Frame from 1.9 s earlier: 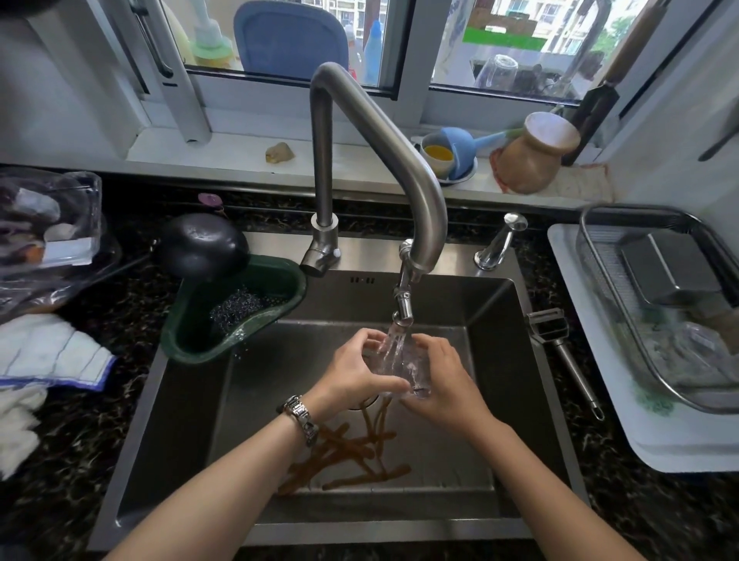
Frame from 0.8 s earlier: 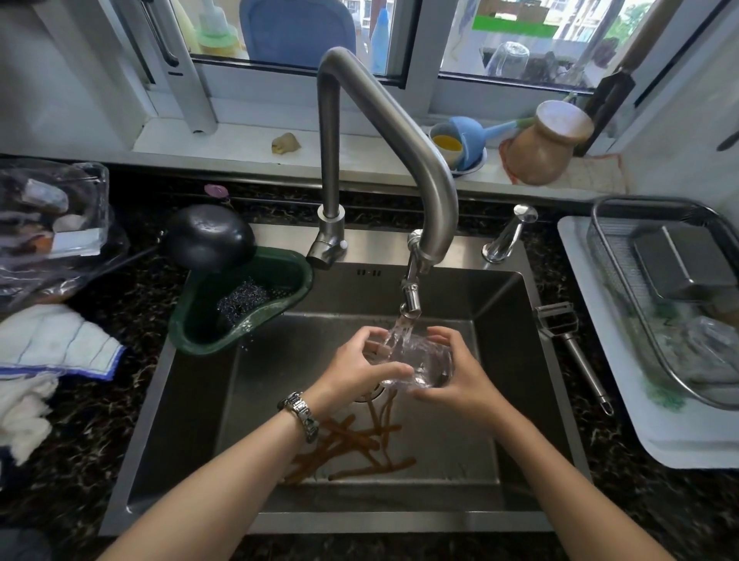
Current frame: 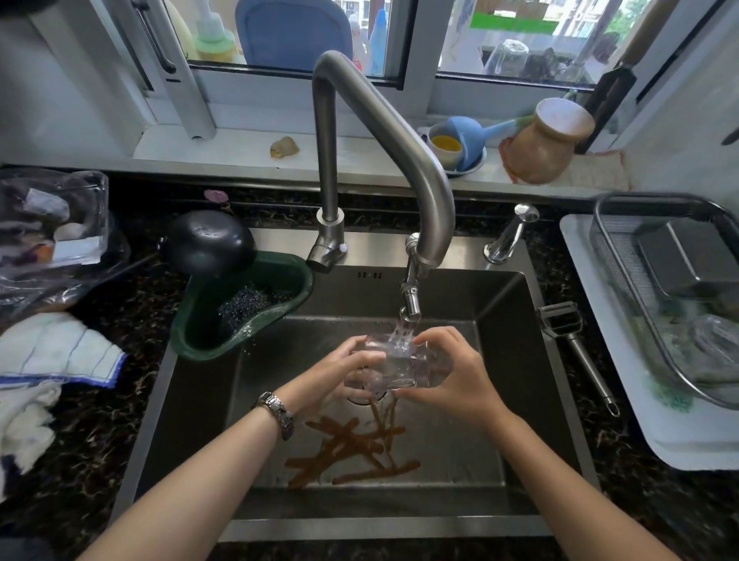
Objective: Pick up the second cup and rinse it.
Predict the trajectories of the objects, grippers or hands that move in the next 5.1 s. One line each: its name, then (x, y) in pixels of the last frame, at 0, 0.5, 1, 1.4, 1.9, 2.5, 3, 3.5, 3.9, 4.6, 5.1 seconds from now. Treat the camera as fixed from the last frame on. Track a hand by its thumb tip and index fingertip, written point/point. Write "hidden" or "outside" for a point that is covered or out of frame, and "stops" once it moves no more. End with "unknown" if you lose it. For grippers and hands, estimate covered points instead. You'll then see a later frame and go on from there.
clear glass cup: (402, 363) (404, 367) (404, 364) (406, 361) (401, 363) (405, 359) (395, 359) (417, 367) (471, 371) (493, 371) (516, 374)
left hand: (387, 362)/(384, 344) (388, 380)/(379, 338) (391, 379)/(386, 326) (388, 361)/(383, 333) (386, 382)/(379, 333) (383, 361)/(380, 334) (381, 372)/(374, 330) (373, 401)/(368, 352) (368, 401)/(368, 366) (374, 415)/(368, 372) (416, 429)/(404, 394)
right hand: (398, 390)/(410, 344) (398, 389)/(408, 333) (396, 394)/(411, 345) (397, 392)/(412, 338) (400, 376)/(405, 342) (400, 387)/(409, 340) (400, 374)/(405, 335) (423, 385)/(428, 344) (454, 396)/(468, 345) (483, 393)/(490, 331) (509, 395)/(509, 331)

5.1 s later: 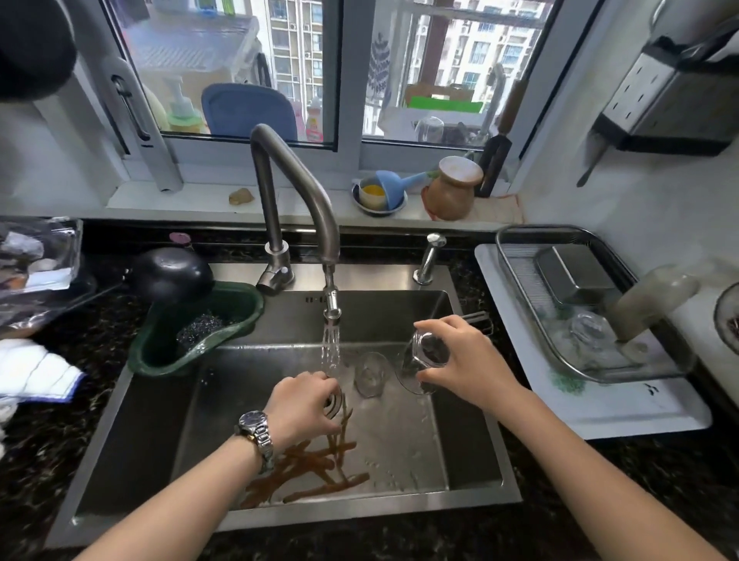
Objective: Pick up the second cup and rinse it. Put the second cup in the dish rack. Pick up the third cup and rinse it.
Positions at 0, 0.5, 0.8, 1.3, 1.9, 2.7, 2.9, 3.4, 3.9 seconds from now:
clear glass cup: (424, 359) (447, 360) (490, 328) (579, 264) (555, 289) (560, 294) stops
left hand: (348, 417)/(339, 391) (403, 401)/(391, 369) (432, 394)/(415, 362) (445, 382)/(430, 353) (446, 384)/(430, 357) (426, 400)/(410, 373) (414, 405)/(400, 381) (371, 427)/(356, 410) (348, 426)/(335, 410)
right hand: (416, 373)/(413, 323) (450, 372)/(438, 325) (494, 343)/(484, 291) (572, 281)/(580, 243) (551, 306)/(554, 273) (544, 282)/(553, 250) (504, 293)/(507, 256) (392, 373)/(397, 327) (363, 386)/(376, 347)

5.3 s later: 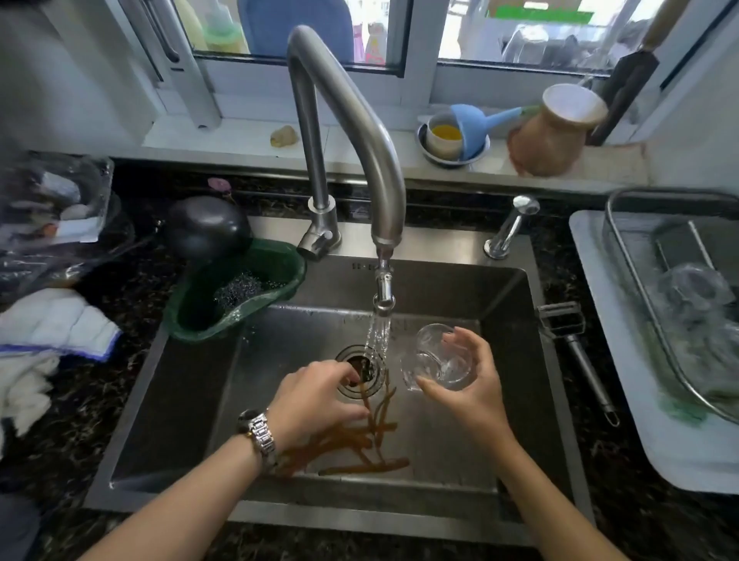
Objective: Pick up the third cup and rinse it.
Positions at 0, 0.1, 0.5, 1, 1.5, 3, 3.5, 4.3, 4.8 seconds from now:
clear glass cup: (440, 357) (437, 352) (401, 342) (385, 342) (394, 353) stops
left hand: (375, 403)/(363, 372) (373, 401)/(361, 368) (382, 360)/(364, 308) (390, 363)/(371, 317) (382, 363)/(369, 317) (383, 381)/(387, 310) (390, 362)/(379, 325) (385, 358)/(378, 314) (380, 371)/(375, 319)
right hand: (414, 385)/(447, 331) (407, 379)/(442, 325) (369, 368)/(407, 299) (360, 371)/(389, 304) (378, 386)/(392, 324) (380, 381)/(401, 328) (378, 378)/(404, 330) (383, 376)/(403, 326) (379, 384)/(397, 326)

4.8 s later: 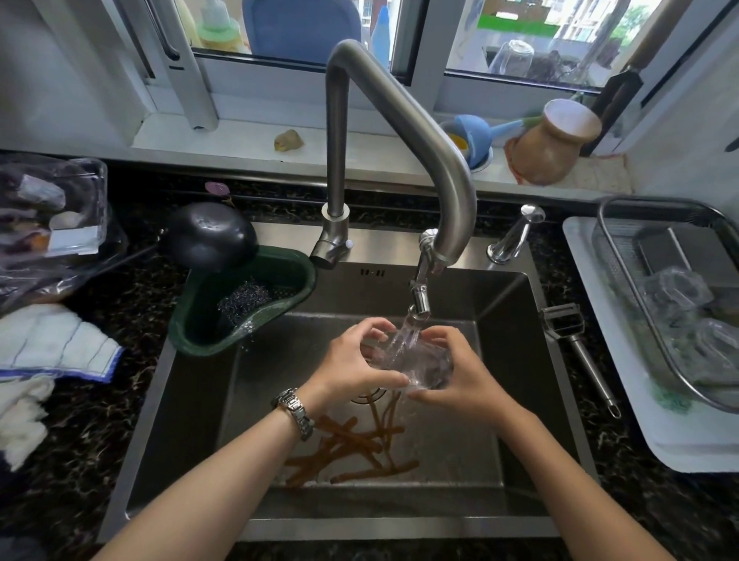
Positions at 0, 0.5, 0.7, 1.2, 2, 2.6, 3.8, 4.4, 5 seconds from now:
left hand: (410, 380)/(398, 328) (414, 377)/(402, 317) (419, 368)/(402, 327) (396, 372)/(384, 330) (399, 355)/(390, 329) (403, 383)/(396, 328) (399, 370)/(389, 318) (392, 361)/(385, 326) (387, 372)/(381, 331)
right hand: (406, 393)/(418, 334) (405, 387)/(419, 335) (408, 387)/(423, 334) (406, 392)/(413, 327) (406, 385)/(421, 336) (413, 392)/(423, 345) (411, 382)/(418, 339) (410, 380)/(419, 325) (424, 376)/(434, 333)

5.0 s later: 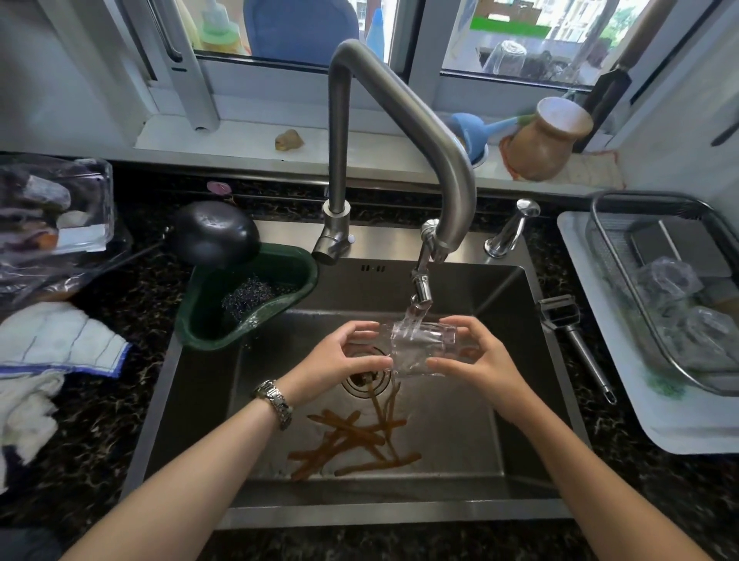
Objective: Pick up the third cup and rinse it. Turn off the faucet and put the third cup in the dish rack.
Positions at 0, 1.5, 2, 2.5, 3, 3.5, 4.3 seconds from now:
clear glass cup: (424, 348) (492, 390) (474, 366) (461, 368) (464, 375) (487, 386) (616, 356)
left hand: (390, 361)/(383, 324) (358, 363)/(348, 347) (350, 260)/(340, 243) (349, 244)/(346, 241) (355, 239)/(349, 229) (380, 353)/(386, 333) (510, 350)/(509, 326)
right hand: (427, 364)/(436, 323) (485, 408)/(488, 348) (449, 387)/(464, 341) (439, 387)/(456, 341) (446, 397)/(463, 349) (471, 410)/(496, 358) (606, 376)/(618, 320)

